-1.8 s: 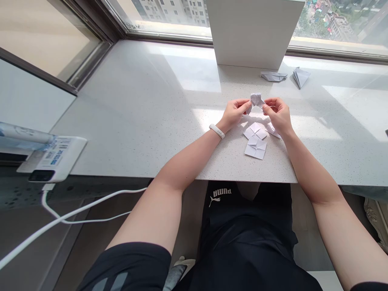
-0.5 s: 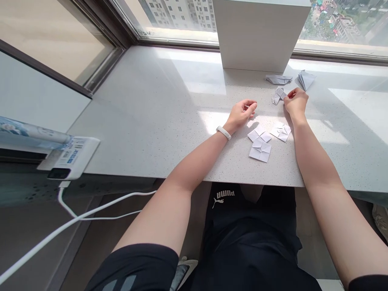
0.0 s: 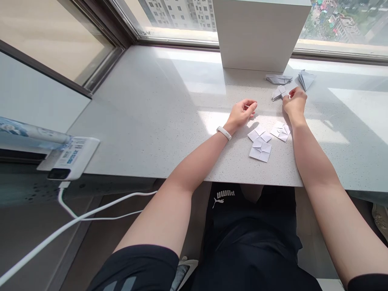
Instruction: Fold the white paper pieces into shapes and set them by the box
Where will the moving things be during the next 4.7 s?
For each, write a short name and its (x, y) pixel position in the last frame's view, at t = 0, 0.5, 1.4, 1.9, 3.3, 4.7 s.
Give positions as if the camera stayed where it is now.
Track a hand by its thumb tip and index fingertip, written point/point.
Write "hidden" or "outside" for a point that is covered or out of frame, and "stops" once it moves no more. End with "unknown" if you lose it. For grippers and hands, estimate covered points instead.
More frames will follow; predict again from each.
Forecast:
folded paper square: (259, 135) (259, 135) (259, 135) (259, 135) (260, 128) (261, 111)
folded paper square: (281, 131) (281, 131) (281, 131) (281, 131) (279, 132) (266, 118)
left hand: (258, 103)/(257, 105) (259, 103)/(257, 106) (259, 103)/(257, 106) (257, 103)/(258, 106) (258, 121)/(254, 121) (258, 102)/(251, 107)
right hand: (279, 88)/(284, 92) (276, 92)/(282, 91) (278, 92)/(283, 92) (278, 90)/(282, 91) (276, 133)/(284, 125) (267, 112)/(270, 104)

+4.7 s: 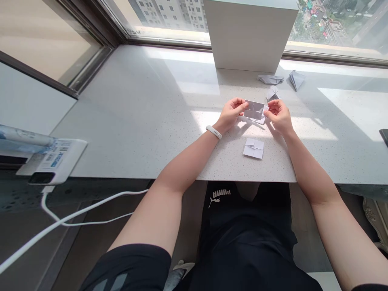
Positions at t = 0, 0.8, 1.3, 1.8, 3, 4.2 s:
folded paper square: (258, 116) (256, 113) (255, 113) (255, 113) (251, 108) (254, 112)
folded paper square: (253, 149) (253, 149) (253, 149) (253, 149) (253, 148) (260, 112)
right hand: (260, 112)/(263, 104) (255, 108)/(260, 100) (261, 103)/(263, 106) (259, 107)/(263, 105) (252, 149)/(257, 141) (255, 112)/(259, 110)

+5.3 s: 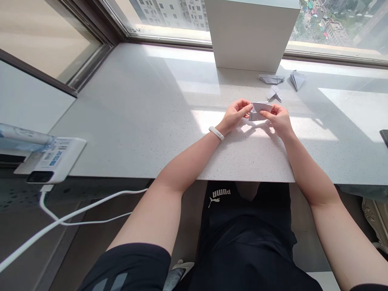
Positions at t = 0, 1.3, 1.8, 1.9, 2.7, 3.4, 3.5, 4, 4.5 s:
right hand: (257, 111)/(265, 112) (259, 105)/(268, 106) (261, 103)/(268, 107) (261, 104)/(268, 108) stops

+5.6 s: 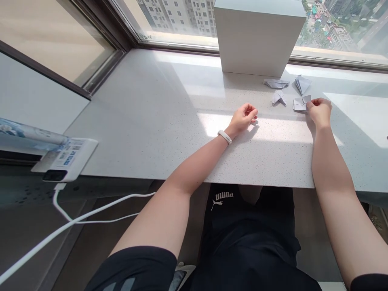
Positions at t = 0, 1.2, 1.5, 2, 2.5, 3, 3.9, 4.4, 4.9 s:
left hand: (258, 110)/(254, 113) (260, 111)/(257, 114) (266, 121)/(266, 120) (268, 124)/(266, 124) (266, 123)/(265, 122) (265, 124)/(266, 122) (262, 127)/(264, 125) stops

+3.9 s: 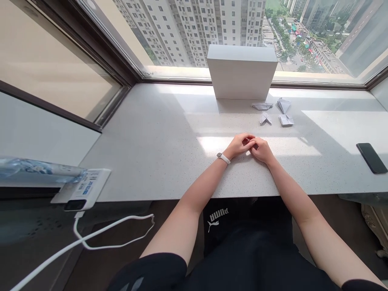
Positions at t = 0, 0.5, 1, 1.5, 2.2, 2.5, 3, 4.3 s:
folded paper heart: (266, 119) (266, 119) (266, 119) (266, 119) (266, 119) (266, 119) (244, 145) hidden
folded paper square: (286, 120) (286, 120) (286, 120) (286, 120) (286, 122) (277, 125) hidden hidden
folded paper square: (286, 120) (286, 120) (286, 120) (286, 120) (286, 122) (277, 125) hidden hidden
folded paper square: (286, 120) (286, 120) (286, 120) (286, 120) (286, 122) (277, 125) (260, 140) (266, 144)
folded paper triangle: (283, 105) (283, 105) (283, 105) (283, 105) (285, 105) (272, 109) hidden hidden
left hand: (254, 142)/(256, 140) (254, 145)/(255, 141) (254, 143)/(256, 141) (253, 142)/(255, 140) (251, 134)/(247, 139) (249, 133)/(246, 138) (238, 131)/(235, 125) (235, 136)/(231, 129)
right hand: (250, 146)/(246, 147) (250, 148)/(246, 147) (250, 147)/(246, 146) (249, 146)/(245, 146) (285, 105)/(289, 102) (266, 111)/(267, 106) (256, 129)/(252, 126) (269, 137)/(271, 129)

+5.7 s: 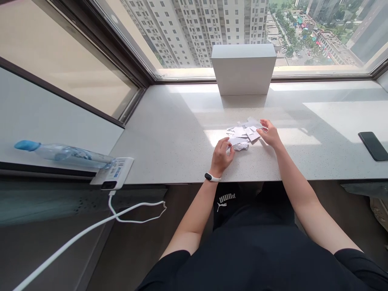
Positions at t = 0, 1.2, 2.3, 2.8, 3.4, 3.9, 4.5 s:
pile of folded paper shapes: (244, 134) (243, 133) (249, 131) (250, 131) (249, 135) (247, 129) (181, 127)
left hand: (231, 147)/(232, 148) (239, 144)/(242, 139) (249, 142)/(243, 127) (254, 146)/(247, 123) (253, 148)/(248, 126) (250, 137)/(245, 126) (192, 127)/(180, 126)
right hand: (257, 128)/(259, 121) (256, 137)/(251, 131) (266, 129)/(265, 124) (260, 125)/(255, 123) (254, 125)/(251, 123) (258, 128)/(255, 123) (258, 127)/(256, 123)

